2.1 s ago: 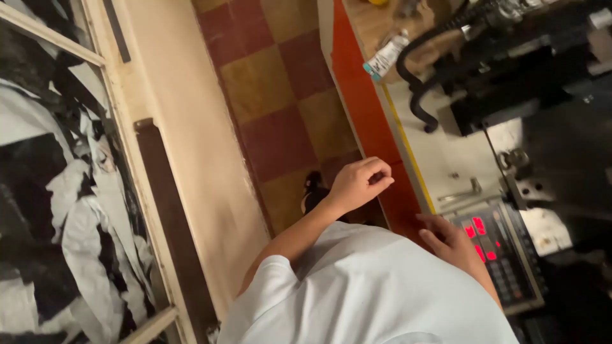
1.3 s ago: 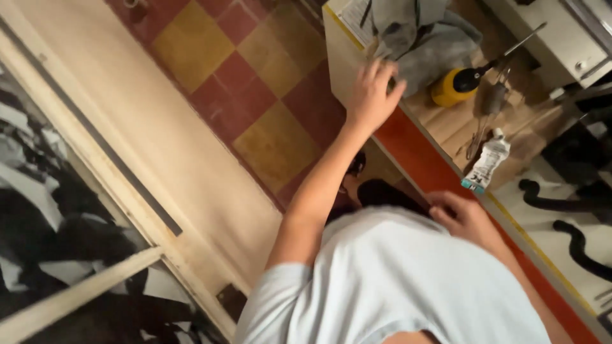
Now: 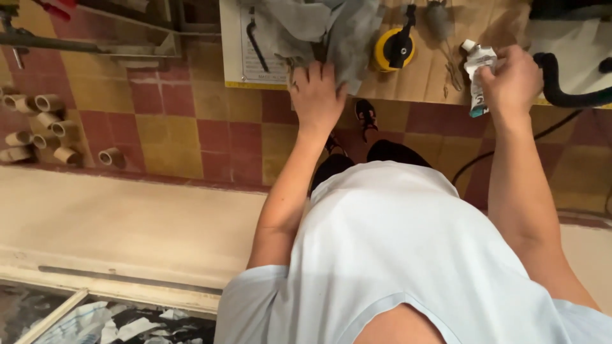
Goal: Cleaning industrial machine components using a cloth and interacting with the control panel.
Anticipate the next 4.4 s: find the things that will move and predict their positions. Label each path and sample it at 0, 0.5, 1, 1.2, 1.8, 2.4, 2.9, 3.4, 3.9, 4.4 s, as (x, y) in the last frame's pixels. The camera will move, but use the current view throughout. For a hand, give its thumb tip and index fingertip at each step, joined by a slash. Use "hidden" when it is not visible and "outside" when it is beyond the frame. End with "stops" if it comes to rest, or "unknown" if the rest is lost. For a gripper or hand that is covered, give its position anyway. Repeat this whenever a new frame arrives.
crumpled white and teal tube: (479, 76) (483, 69) (466, 81) (466, 81) hidden hidden hidden hidden hidden hidden
left hand: (344, 85)/(327, 66) (322, 70)/(316, 60) (290, 141)/(280, 134) (230, 172)/(220, 166) (34, 176)/(25, 175) outside outside outside outside outside
right hand: (484, 66)/(499, 55) (488, 68)/(502, 54) (331, 155)/(334, 139) (258, 148)/(245, 130) (64, 145)/(63, 135) outside outside outside outside outside

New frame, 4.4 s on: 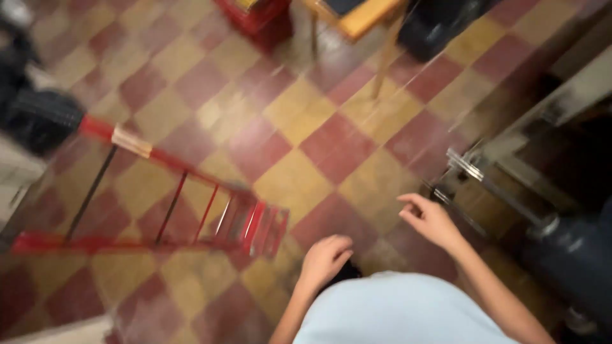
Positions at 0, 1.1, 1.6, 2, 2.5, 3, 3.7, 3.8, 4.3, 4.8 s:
left hand: (351, 253)/(352, 243) outside outside outside outside outside outside outside outside outside
right hand: (404, 215)/(400, 199) outside outside outside outside outside outside outside outside outside

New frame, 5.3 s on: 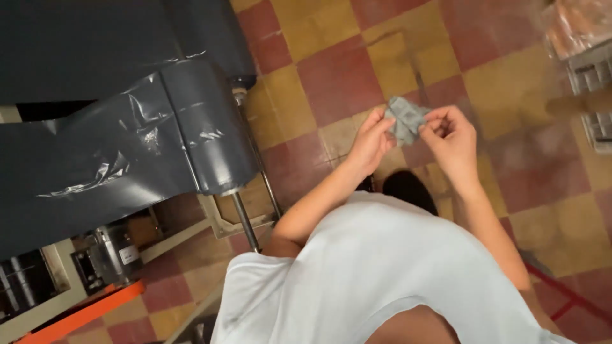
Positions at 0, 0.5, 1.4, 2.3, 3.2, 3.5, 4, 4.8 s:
small grey cloth: (404, 119) (377, 128) outside outside outside outside outside outside
left hand: (396, 118)/(391, 117) (375, 126)/(368, 125) outside outside outside outside outside outside
right hand: (423, 130)/(427, 121) (400, 130)/(400, 123) outside outside outside outside outside outside

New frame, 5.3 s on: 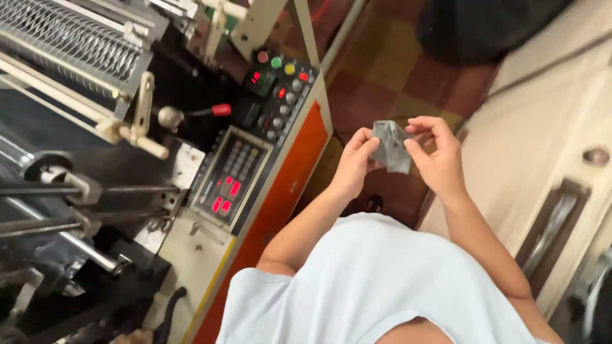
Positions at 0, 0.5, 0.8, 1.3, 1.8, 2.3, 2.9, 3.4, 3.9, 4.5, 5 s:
small grey cloth: (391, 146) outside outside outside (351, 111) (336, 323) outside outside outside outside outside
left hand: (378, 139)/(378, 145) outside outside outside (354, 118)/(348, 124) (339, 328)/(339, 338) outside outside outside outside outside
right hand: (406, 141)/(411, 122) outside outside outside (349, 104)/(323, 124) (284, 341)/outside outside outside outside outside outside

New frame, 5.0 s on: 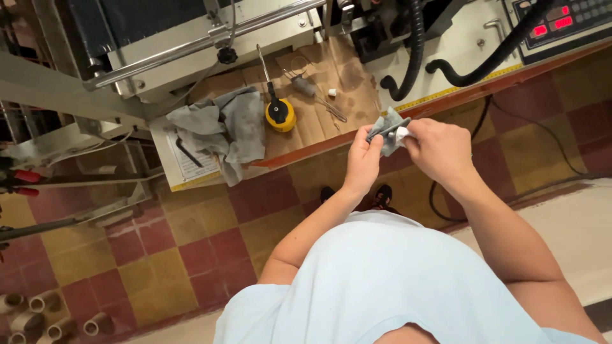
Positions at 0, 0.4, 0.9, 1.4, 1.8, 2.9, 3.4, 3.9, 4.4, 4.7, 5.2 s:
crumpled white and teal tube: (404, 135) (406, 135) (403, 131) (385, 133) (351, 113) (362, 91) stops
small grey cloth: (388, 131) (388, 133) (381, 136) (363, 134) (329, 134) (562, 145) outside outside outside outside outside
left hand: (374, 136)/(379, 130) (374, 136)/(379, 130) (368, 138)/(372, 132) (351, 139)/(354, 133) (316, 140)/(317, 135) (544, 133)/(550, 130) outside outside outside outside outside
right hand: (408, 139)/(415, 139) (410, 142)/(418, 141) (408, 136)/(414, 137) (387, 137)/(393, 138) (354, 111)/(348, 104) (611, 150)/(574, 133) outside outside outside outside outside

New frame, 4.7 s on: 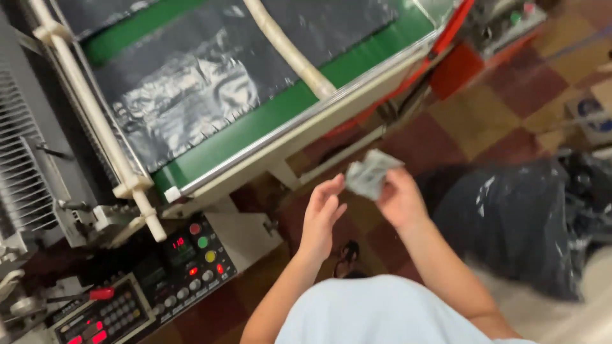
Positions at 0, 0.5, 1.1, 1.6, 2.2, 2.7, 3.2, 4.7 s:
small grey cloth: (371, 175) (407, 110) (170, 217) (93, 149) (69, 188) (105, 196) (131, 191) (88, 94)
left hand: (336, 196)/(340, 184) (235, 273)/(243, 268) outside outside outside outside/(99, 338) (78, 327)/(99, 300) outside/(25, 299)
right hand: (381, 165)/(386, 161) (423, 114)/(421, 86) (168, 214)/(167, 200) (85, 138)/(93, 131) (63, 190)/(73, 185) (99, 195)/(108, 194) (125, 182)/(135, 181) (83, 95)/(89, 90)

